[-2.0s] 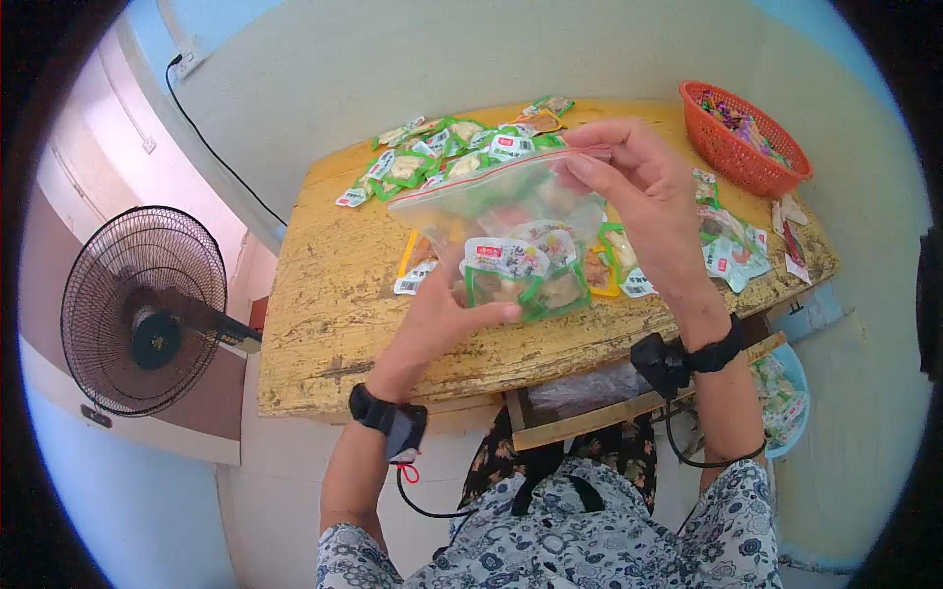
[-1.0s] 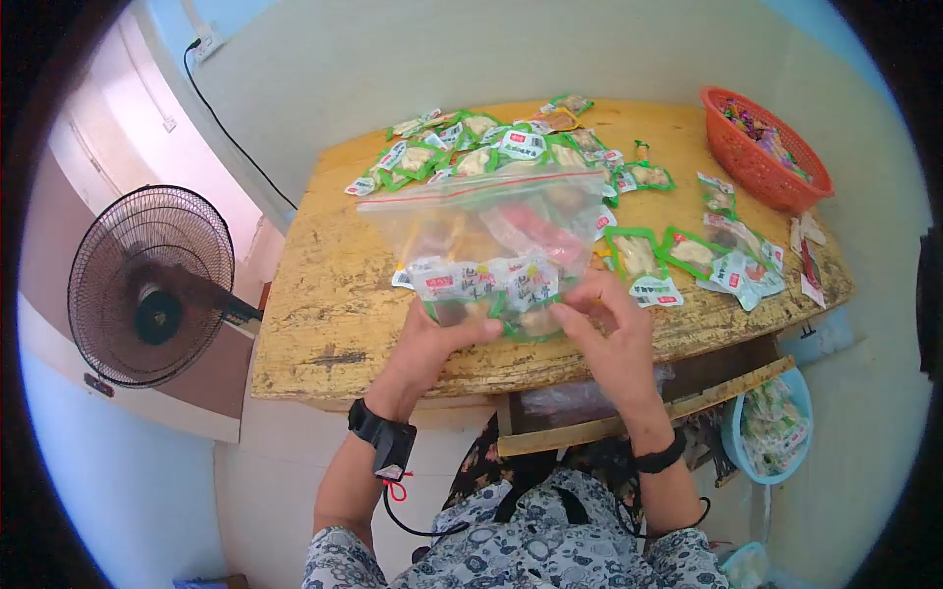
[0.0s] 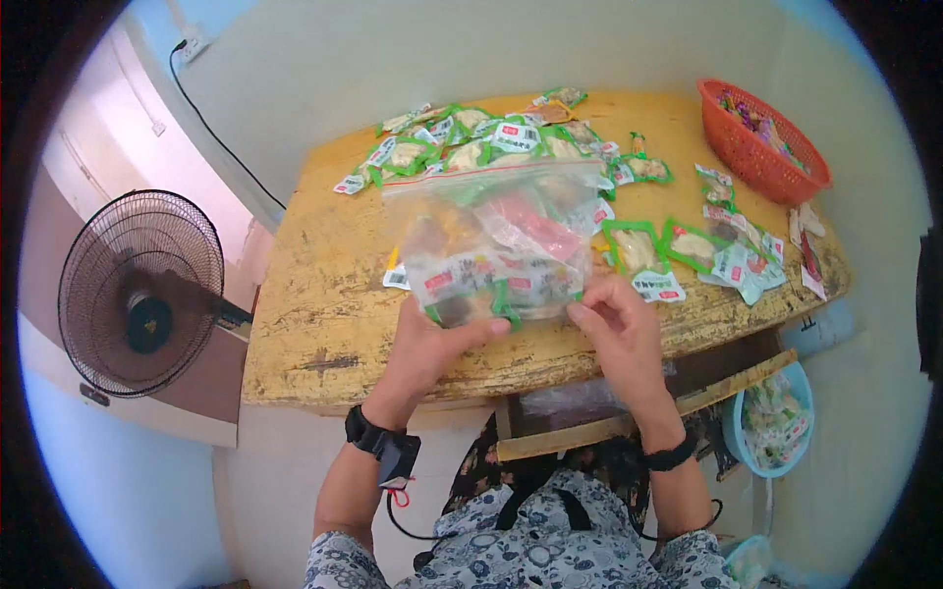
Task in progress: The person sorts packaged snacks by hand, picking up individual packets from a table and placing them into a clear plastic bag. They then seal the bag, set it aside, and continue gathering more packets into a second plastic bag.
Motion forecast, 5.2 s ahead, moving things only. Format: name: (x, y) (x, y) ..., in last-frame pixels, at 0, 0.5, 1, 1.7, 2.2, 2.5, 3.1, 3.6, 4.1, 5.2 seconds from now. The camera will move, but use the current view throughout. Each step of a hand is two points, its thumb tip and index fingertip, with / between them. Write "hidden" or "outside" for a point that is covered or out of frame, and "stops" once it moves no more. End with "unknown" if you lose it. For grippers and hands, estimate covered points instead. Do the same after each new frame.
clear zip bag filled with green snack packets: (495, 247) (487, 240) (481, 239) (483, 253) (492, 245) (493, 241) (434, 297) (471, 228) (442, 234) (430, 242)
left hand: (510, 324)/(484, 267) (507, 325)/(486, 267) (400, 177)/(424, 167) (380, 173)/(392, 160) (390, 167)/(407, 158) (372, 142)/(386, 130) (348, 153)/(363, 154) (461, 123)/(474, 131) (385, 129)/(411, 118) (369, 210)/(417, 165)
right hand: (573, 308)/(584, 307) (547, 239)/(543, 196) (575, 139)/(575, 143) (605, 137)/(597, 138) (625, 142)/(614, 135) (561, 223)/(558, 203) (312, 380)/(320, 359) (376, 303)/(375, 282) (445, 286)/(446, 263) (558, 186)/(584, 139)

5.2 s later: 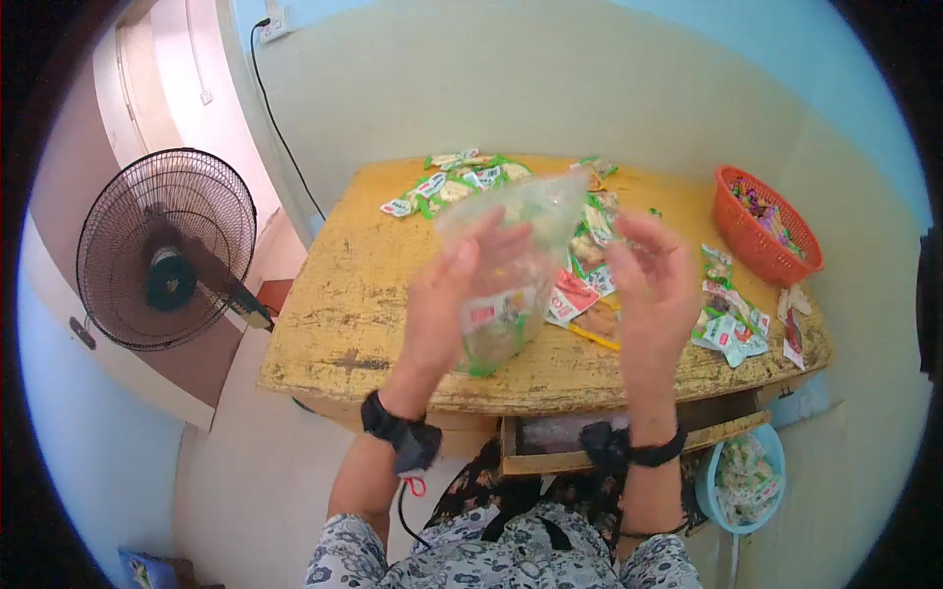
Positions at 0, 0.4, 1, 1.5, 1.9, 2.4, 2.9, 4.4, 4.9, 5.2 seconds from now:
clear zip bag filled with green snack packets: (504, 272) (517, 286) (519, 266) (516, 275) (517, 280) (510, 271) (505, 272) (529, 269) (528, 275) (536, 281)
left hand: (470, 237)/(500, 211) (449, 236)/(502, 220) (437, 198)/(466, 191) (454, 214)/(459, 201) (456, 232)/(458, 211) (455, 218)/(446, 212) (471, 216)/(462, 209) (464, 213)/(456, 215) (447, 221)/(451, 213) (465, 220)/(467, 217)
right hand: (609, 250)/(630, 220) (581, 267)/(597, 219) (603, 213)/(592, 202) (604, 217)/(597, 210) (617, 234)/(610, 226) (610, 211)/(610, 202) (547, 218)/(551, 203) (634, 211)/(624, 209) (635, 220)/(622, 219) (620, 216)/(612, 220)

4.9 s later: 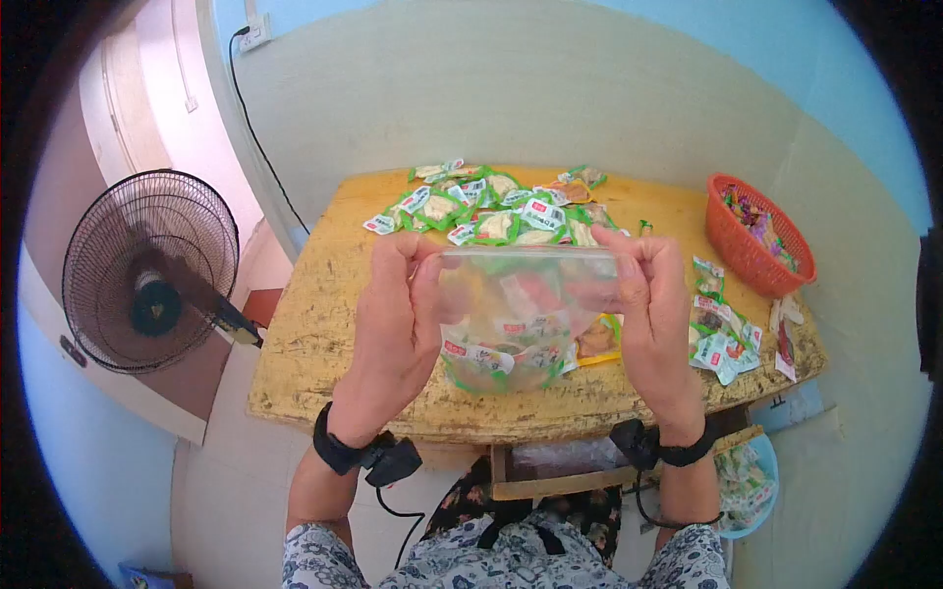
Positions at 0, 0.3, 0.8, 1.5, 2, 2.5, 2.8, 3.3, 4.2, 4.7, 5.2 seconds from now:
clear zip bag filled with green snack packets: (513, 320) (522, 321) (521, 361) (502, 376) (562, 351) (798, 460) (760, 510) (746, 469) (743, 470) (727, 477) (727, 477)
left hand: (427, 263)/(431, 252) (446, 258)/(449, 252) (465, 317)/(485, 306) (457, 364)/(478, 360) (459, 360)/(464, 342) (454, 362)/(457, 344) (448, 361)/(444, 343) (494, 366)/(481, 350) (463, 371)/(462, 350) (461, 375)/(461, 355) (461, 386)/(467, 363)
right hand: (628, 258)/(614, 254) (611, 250)/(603, 254) (584, 319)/(587, 325) (528, 376)/(546, 344) (585, 336)/(599, 352) (815, 472)/(810, 465) (769, 522)/(764, 518) (764, 482)/(759, 482) (755, 481)/(755, 476) (702, 471)/(700, 458) (579, 462)/(607, 471)

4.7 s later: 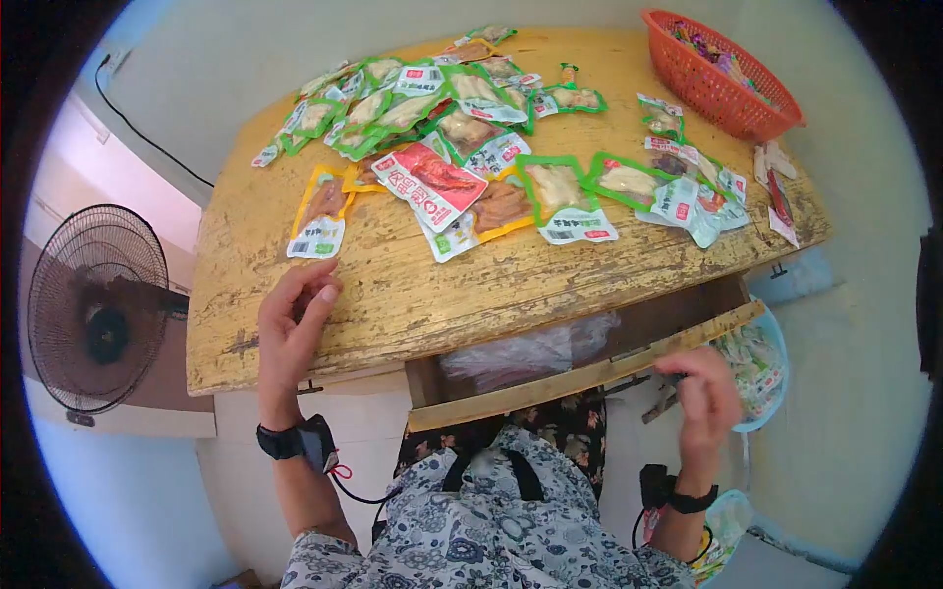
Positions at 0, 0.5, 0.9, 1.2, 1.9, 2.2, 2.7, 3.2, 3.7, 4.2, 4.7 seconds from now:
clear zip bag: hidden (491, 360) (483, 366) (494, 370) (428, 288) (342, 342) (360, 272) (371, 266) (374, 254) (395, 265) (389, 265)
green packet of pale snack strips: (483, 94) (483, 94) (483, 94) (483, 94) (483, 94) (483, 94) (483, 94) (483, 94) (478, 91) (590, 102) hidden
left hand: (331, 291)/(333, 266) (328, 305)/(329, 275) (326, 307)/(327, 278) (387, 371)/(377, 306) (338, 298)/(349, 309) (257, 466)/(258, 429) (344, 359)/(329, 343) (356, 335)/(338, 295) (378, 323)/(359, 291) (370, 326)/(366, 306) (360, 322)/(357, 309)
right hand: (681, 379)/(677, 358) (509, 372)/(557, 376) (517, 382)/(527, 382) (580, 361)/(588, 344) (482, 376)/(481, 326) (308, 374)/(303, 328) (351, 301)/(341, 270) (464, 204)/(466, 210) (517, 119)/(513, 108) (642, 101)/(634, 91) (568, 108)/(566, 101)

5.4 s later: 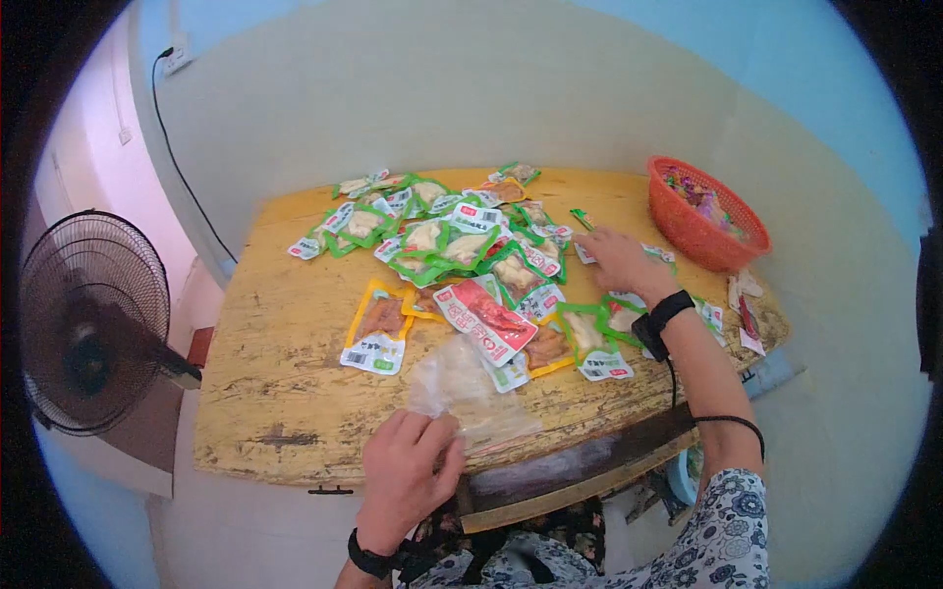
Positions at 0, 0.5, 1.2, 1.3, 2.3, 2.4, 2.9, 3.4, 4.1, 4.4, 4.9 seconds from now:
clear zip bag: (469, 395) (454, 384) (510, 373) (513, 373) (524, 384) (523, 384) (484, 400) (457, 398) (454, 400) (455, 413) (469, 422)
green and white packet of brown snack: (592, 249) (584, 224) (618, 389) (612, 392) (577, 395) (577, 398) (517, 411) (507, 413) (483, 408) (470, 415) (467, 416)
left hand: (456, 444)/(453, 429) (441, 435)/(437, 429) (545, 422)/(535, 393) (547, 426)/(540, 394) (552, 433)/(558, 420) (541, 433)/(547, 424) (560, 459)/(570, 451) (534, 453)/(538, 446) (488, 441)/(480, 400) (428, 449)/(416, 414) (456, 398)/(459, 357)
right hand: (597, 263)/(591, 251) (607, 215)/(610, 211) (670, 398)/(677, 367) (663, 399)/(677, 361) (619, 430)/(614, 407) (610, 436)/(610, 410) (551, 463)/(544, 434) (537, 459)/(534, 438) (513, 461)/(514, 438) (532, 436)/(525, 416) (536, 447)/(506, 425)

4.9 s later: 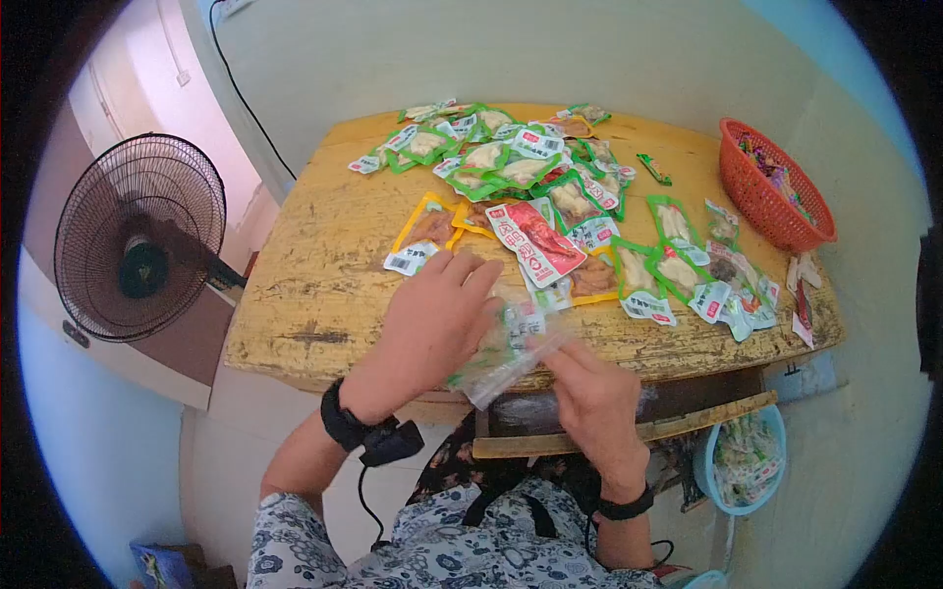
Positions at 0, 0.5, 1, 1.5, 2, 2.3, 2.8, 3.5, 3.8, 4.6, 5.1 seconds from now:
clear zip bag: (504, 346) (488, 363) (494, 329) (493, 296) (529, 321) (520, 325) stops
green and white packet of brown snack: (501, 336) (470, 358) (484, 314) (432, 305) (478, 305) stops
green and white packet of brown snack: (579, 211) (579, 211) (579, 211) (579, 211) (579, 211) (579, 211) (579, 211) (576, 215) (604, 165) (647, 412) (628, 392)
left hand: (489, 306)/(498, 264) (506, 322)/(520, 290) (457, 278)/(462, 258) (428, 271)/(485, 189) (439, 292)/(441, 231) (442, 383)/(433, 357) (466, 209)/(460, 206) (569, 198)/(580, 183) (579, 148)/(582, 137) (591, 424)/(621, 375) (577, 407)/(615, 381)
right hand: (564, 377)/(536, 344) (569, 374)/(548, 332) (548, 335)/(562, 283) (519, 237)/(495, 207) (612, 352)/(620, 317) (612, 360)/(622, 324) (648, 354)/(648, 333) (640, 353)/(646, 333) (642, 353)/(648, 334) (664, 414)/(665, 397) (724, 386)/(671, 344)

